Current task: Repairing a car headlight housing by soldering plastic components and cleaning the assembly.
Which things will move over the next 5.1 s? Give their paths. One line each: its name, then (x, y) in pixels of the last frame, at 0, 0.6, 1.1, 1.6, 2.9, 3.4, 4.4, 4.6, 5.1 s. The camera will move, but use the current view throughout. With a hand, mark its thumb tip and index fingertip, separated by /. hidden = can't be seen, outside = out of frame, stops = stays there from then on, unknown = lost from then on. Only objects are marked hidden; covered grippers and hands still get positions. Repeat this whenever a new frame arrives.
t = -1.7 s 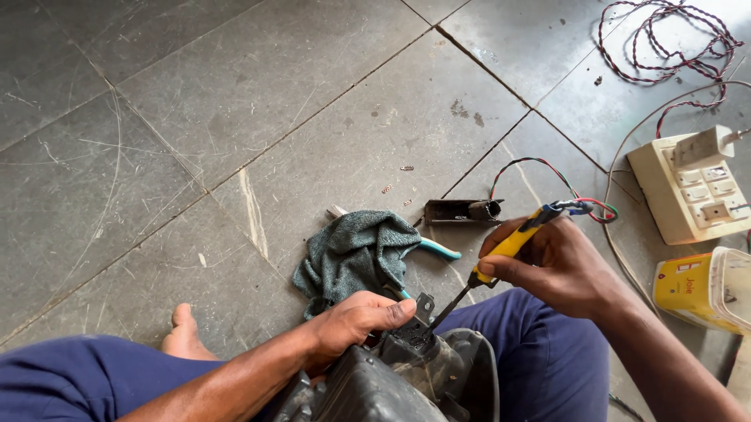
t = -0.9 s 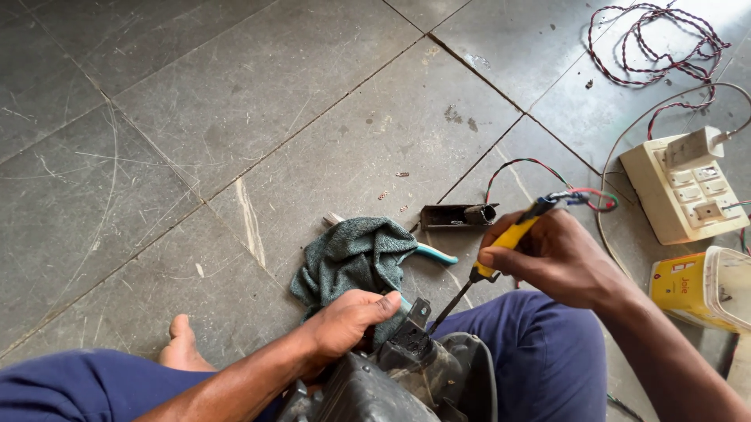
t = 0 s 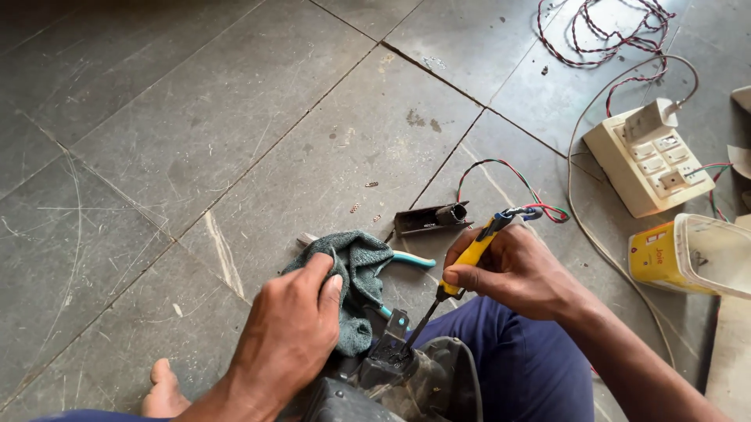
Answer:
yellow soldering iron: (468, 259) (507, 289) (528, 267) (620, 231) (501, 209) stops
grey-green cloth: (350, 277) (348, 273) (336, 281) (333, 284) (338, 280) (338, 283) (326, 286) stops
black plastic headlight housing: (393, 389) (393, 389) (400, 400) (399, 403) (401, 397) (397, 406) (388, 403) stops
left hand: (340, 276)/(329, 284) (367, 300)/(355, 285) (415, 341)/(406, 327) (408, 378)/(403, 351) (406, 360)/(388, 311) (393, 361)/(354, 325) (394, 347)/(369, 362) (394, 329)/(363, 368) (384, 305)/(350, 365)
right hand: (448, 277)/(449, 271) (489, 304)/(485, 296) (512, 280)/(505, 274) (591, 232)/(588, 227) (452, 314)/(464, 295) (445, 385)/(412, 364) (431, 386)/(402, 371) (432, 383)/(396, 365) (434, 366)/(398, 363)

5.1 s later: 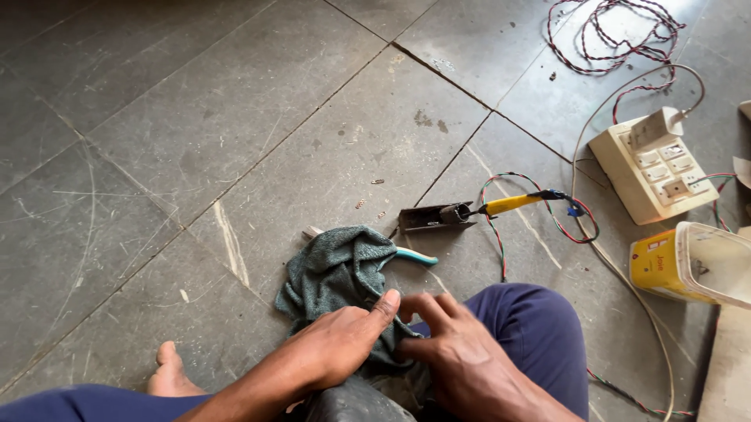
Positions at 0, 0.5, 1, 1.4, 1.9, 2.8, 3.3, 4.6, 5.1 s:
yellow soldering iron: (506, 205) (506, 205) (506, 205) (506, 205) (499, 193) (549, 318) (508, 355) (501, 333) (507, 381)
left hand: (389, 292)/(354, 351) (392, 295)/(356, 352) (396, 298)/(359, 355) (396, 363)/(373, 336) (326, 291)/(318, 301) (343, 333)/(340, 347) (357, 325)/(367, 334) (350, 319)/(362, 338) (353, 319)/(368, 332)
right hand: (437, 354)/(402, 350) (441, 357)/(406, 350) (449, 355)/(410, 352) (522, 260)/(508, 241) (501, 199)/(499, 189) (555, 309)/(536, 308) (502, 337)/(490, 350) (488, 320)/(484, 336) (498, 375)/(494, 366)

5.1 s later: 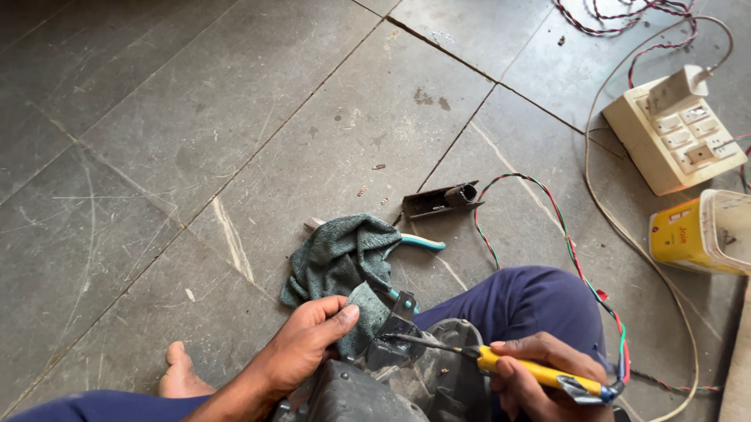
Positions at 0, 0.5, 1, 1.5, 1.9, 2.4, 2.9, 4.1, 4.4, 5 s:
yellow soldering iron: (516, 368) (517, 372) (517, 370) (524, 376) (515, 364) (515, 311) (516, 343) (522, 376) (519, 364) (522, 375)
right hand: (507, 362)/(503, 352) (500, 366)/(508, 363) (499, 361)/(507, 364) (515, 363)/(515, 366) (504, 349)/(499, 355) (503, 297)/(506, 325) (504, 335)/(497, 334) (516, 370)/(510, 358) (506, 346)/(505, 355) (513, 368)/(509, 363)

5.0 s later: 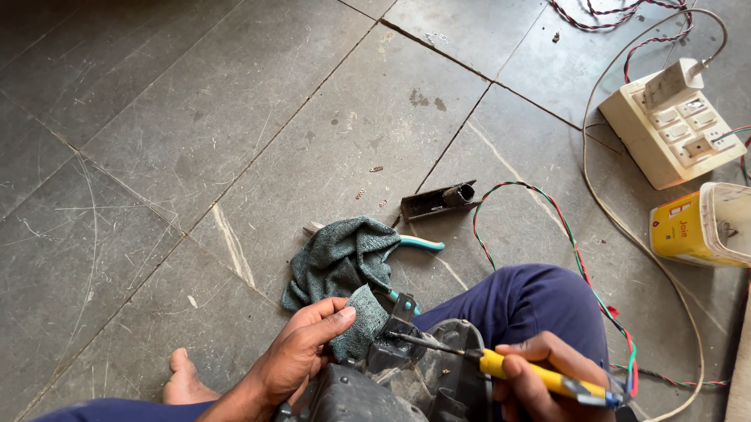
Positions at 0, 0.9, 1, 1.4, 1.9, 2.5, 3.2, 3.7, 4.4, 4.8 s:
yellow soldering iron: (521, 372) (518, 380) (515, 388) (525, 377) (521, 368) (520, 370) (514, 396) (513, 394) (519, 378) (523, 393)
left hand: (349, 308)/(370, 313) (349, 309)/(370, 313) (350, 309)/(371, 314) (351, 309)/(373, 311) (351, 313)/(374, 313) (352, 315)/(375, 314) (352, 316)/(373, 312) (351, 316)/(370, 311) (339, 298)/(359, 295) (368, 321)/(385, 316)
right hand: (512, 365)/(509, 359) (510, 367)/(507, 368) (506, 371)/(507, 373) (520, 362)/(513, 364) (511, 350)/(507, 357) (508, 350)/(506, 360) (507, 374)/(506, 381) (506, 377)/(504, 381) (515, 365)/(507, 367) (516, 375)/(517, 382)

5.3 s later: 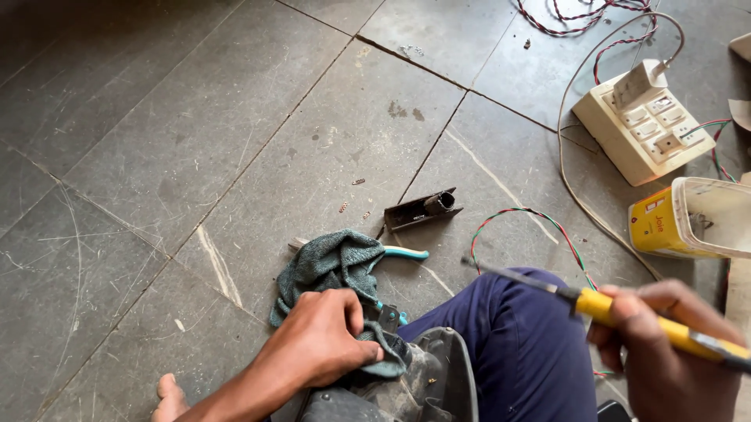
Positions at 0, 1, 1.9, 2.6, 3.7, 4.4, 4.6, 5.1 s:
yellow soldering iron: (634, 319) (480, 198) stops
grey-green cloth: (330, 279) (332, 274) (337, 270) (342, 272) (345, 283) stops
black plastic headlight housing: (390, 388) (392, 382) (402, 367) (406, 371) (392, 383) stops
left hand: (379, 350)/(352, 344) (372, 349)/(368, 315) (378, 349)/(377, 318) (378, 347)/(372, 315) (350, 373)/(345, 349) (380, 343)/(368, 336) (370, 340)/(364, 316) (368, 354)/(359, 316)
right hand: (622, 297)/(604, 303) (463, 240)/(487, 241) (469, 235)/(493, 231) (470, 239)/(491, 231) (465, 242)/(485, 235) (466, 240)/(482, 238) (466, 240)/(482, 238) (461, 245)/(478, 239)

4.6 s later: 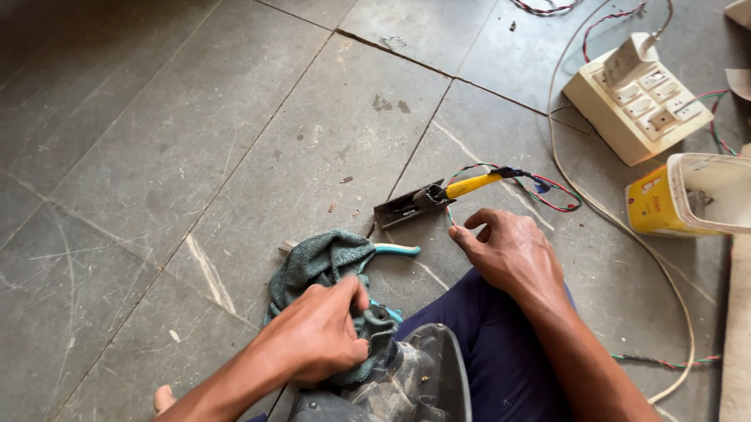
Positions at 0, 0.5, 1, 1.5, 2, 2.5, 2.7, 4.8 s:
grey-green cloth: (325, 279) (325, 284) (293, 293) stops
black plastic headlight housing: (383, 387) (383, 386) (378, 393) (378, 405) stops
left hand: (357, 341)/(352, 316) (355, 355)/(346, 317) (292, 355)/(287, 343) (348, 382)/(344, 387) stops
right hand: (453, 230)/(471, 227) (448, 237)/(466, 228) (388, 309)/(389, 308) (390, 312)/(392, 307) (390, 309)/(392, 305) (390, 310)/(392, 306) (386, 309)/(388, 307) (382, 307)/(388, 302)

